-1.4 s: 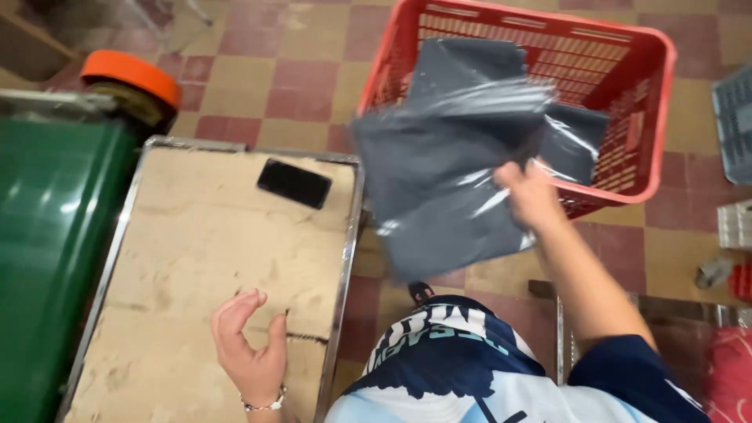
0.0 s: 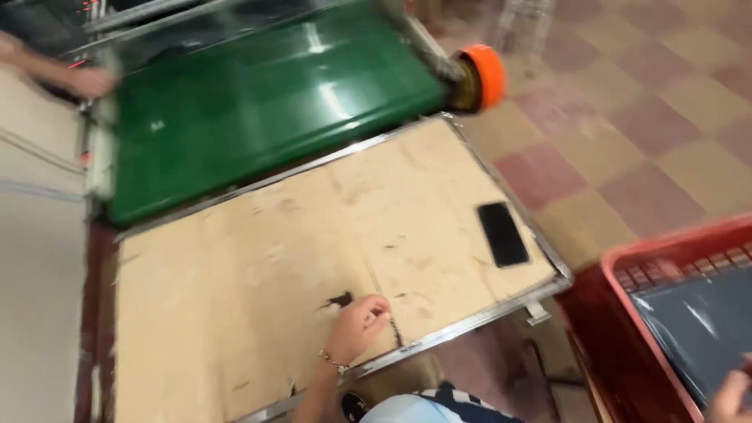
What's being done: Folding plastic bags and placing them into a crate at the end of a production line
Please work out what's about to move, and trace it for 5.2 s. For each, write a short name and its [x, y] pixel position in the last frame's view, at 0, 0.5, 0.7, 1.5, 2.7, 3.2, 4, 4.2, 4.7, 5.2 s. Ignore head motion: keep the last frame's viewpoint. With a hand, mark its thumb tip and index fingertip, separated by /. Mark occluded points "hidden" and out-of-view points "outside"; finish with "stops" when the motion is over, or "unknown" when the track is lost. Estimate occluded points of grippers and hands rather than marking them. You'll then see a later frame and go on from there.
black plastic bag: hidden hidden hidden [44, 19] [44, 19] [138, 157] [144, 274] [137, 284] [88, 306] outside
black plastic bag: hidden hidden hidden outside outside [304, 118] [401, 177] stops
left hand: [387, 314]/[389, 310] [276, 355]/[273, 350] [243, 366]/[241, 362] [226, 318]/[226, 318] [204, 198]/[217, 199] [197, 241]/[208, 257] [267, 311]/[277, 298] [242, 330]/[244, 332] [251, 399]/[209, 375] outside

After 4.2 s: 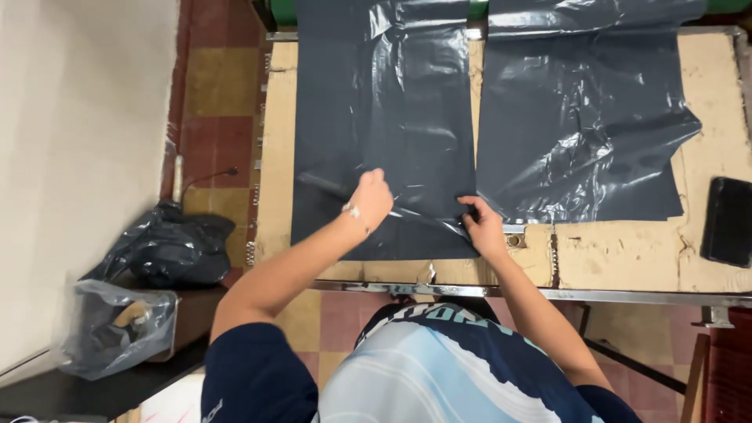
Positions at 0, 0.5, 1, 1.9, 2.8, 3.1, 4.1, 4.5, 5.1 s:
black plastic bag: [383, 127] [372, 138] [350, 277] [399, 137] [397, 138] [392, 174] [409, 203] [434, 218] [373, 227]
left hand: [385, 202]/[384, 204] [386, 273]/[353, 234] [248, 378]/[257, 365] [317, 122]/[307, 130] [377, 132]/[385, 132] [294, 131]/[316, 134] [358, 279]/[352, 277] [370, 194]/[374, 204] [371, 196]/[360, 186]
right hand: [465, 218]/[460, 199] [450, 212]/[446, 196] [573, 311]/[539, 299] [459, 85]/[469, 81] [448, 64]/[451, 61] [482, 185]/[476, 176] [375, 274]/[370, 247] [458, 251]/[450, 256] [646, 176]/[663, 172]

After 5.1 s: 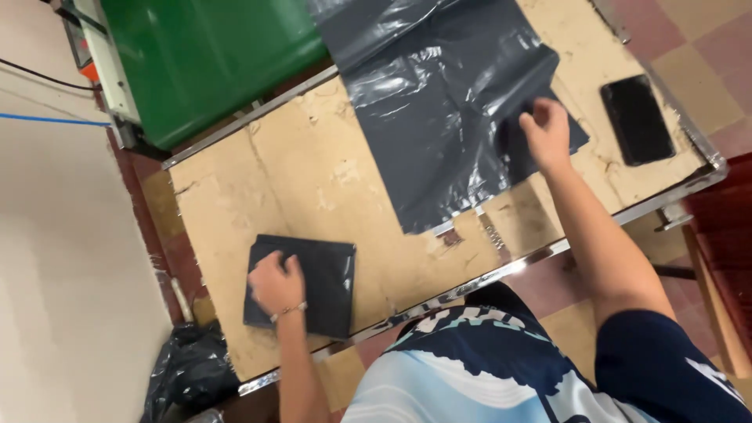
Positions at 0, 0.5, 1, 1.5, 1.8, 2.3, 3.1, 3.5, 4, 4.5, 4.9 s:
black plastic bag: [447, 100] [449, 66] [458, 79] [446, 94] [464, 93] [489, 129] [457, 131] [456, 129] [465, 128] [483, 173] [486, 177]
left hand: [294, 257]/[280, 254] [396, 191]/[385, 184] [478, 213]/[480, 206] [533, 241]/[534, 236] [467, 183]/[468, 181] [422, 253]/[437, 239] [360, 130]/[354, 135] [384, 128]/[361, 115] [472, 138]/[462, 122] [374, 165]/[382, 164] [405, 208]/[390, 195]
right hand: [519, 117]/[533, 105] [546, 52]/[550, 20] [548, 117]/[554, 98] [536, 141]/[556, 101] [576, 112]/[567, 74] [662, 193]/[623, 152] [512, 51]/[507, 70] [489, 60]/[520, 39] [486, 37]/[493, 23] [571, 167]/[567, 165] [588, 182]/[571, 178]

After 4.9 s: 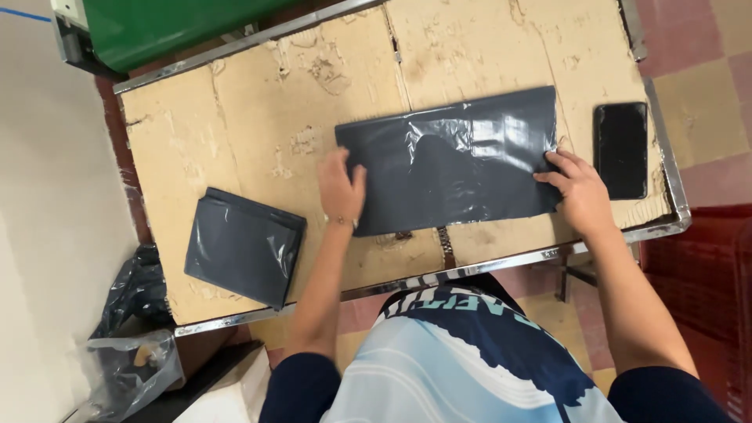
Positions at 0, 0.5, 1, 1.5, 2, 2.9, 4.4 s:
black plastic bag: [244, 248] [244, 248] [244, 248] [244, 248] [244, 248] hidden outside
black plastic bag: [449, 161] [458, 174] [496, 172] [504, 169] [368, 193] [255, 226] [727, 420]
left hand: [363, 175]/[350, 158] [444, 256]/[437, 248] [445, 160]/[430, 158] [466, 143]/[448, 132] [267, 236]/[254, 234] [185, 223]/[183, 224] [503, 352]/[507, 344]
right hand: [552, 188]/[537, 179] [437, 257]/[421, 235] [527, 206]/[508, 211] [532, 224]/[529, 221] [391, 213]/[389, 189] [288, 236]/[293, 222] outside

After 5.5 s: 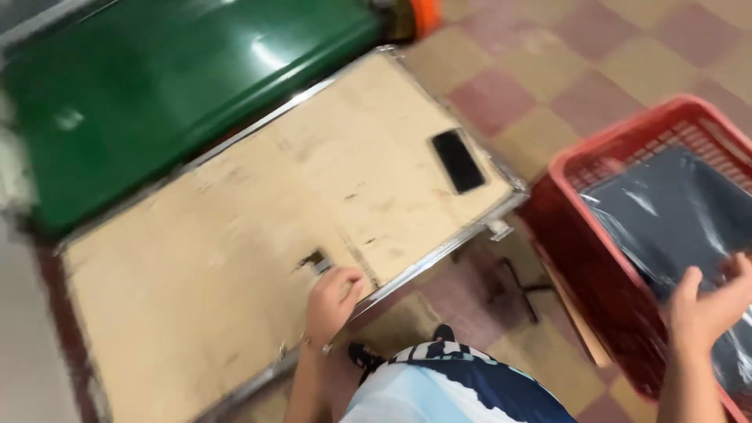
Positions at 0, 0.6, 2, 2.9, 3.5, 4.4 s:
black plastic bag: hidden hidden [123, 259] [68, 313] [136, 279] [136, 264]
left hand: [359, 281]/[360, 282] [222, 280]/[223, 279] [232, 388]/[238, 393] [59, 310]/[47, 306] [162, 379]/[159, 385] [224, 276]/[197, 260]
right hand: [697, 276]/[737, 263] [321, 236]/[323, 225] unknown

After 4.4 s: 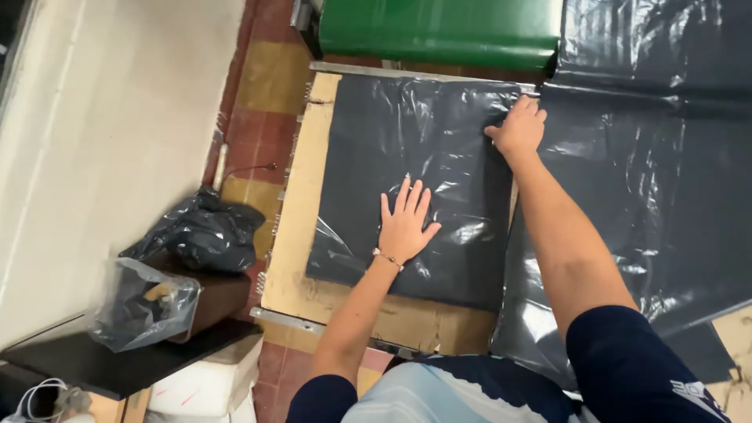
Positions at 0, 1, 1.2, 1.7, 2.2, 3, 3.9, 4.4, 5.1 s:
black plastic bag: [417, 190] [410, 247] [407, 251] [409, 254] [422, 292] [395, 279] stops
black plastic bag: [646, 188] [646, 188] [646, 188] [646, 188] [646, 188] [621, 258] outside [595, 225] [617, 219]
left hand: [437, 226]/[428, 192] [337, 196]/[324, 182] [352, 263]/[343, 239] [339, 279]/[342, 275] [366, 251]/[372, 262] [495, 367]/[523, 346] outside [524, 143]/[506, 142] [623, 229]/[619, 196]
right hand: [488, 133]/[521, 106] [487, 278]/[482, 272] [487, 283]/[477, 269] [441, 320]/[436, 283] [423, 345]/[419, 347] [670, 351]/[683, 361] outside [705, 205]/[714, 214] [693, 179]/outside

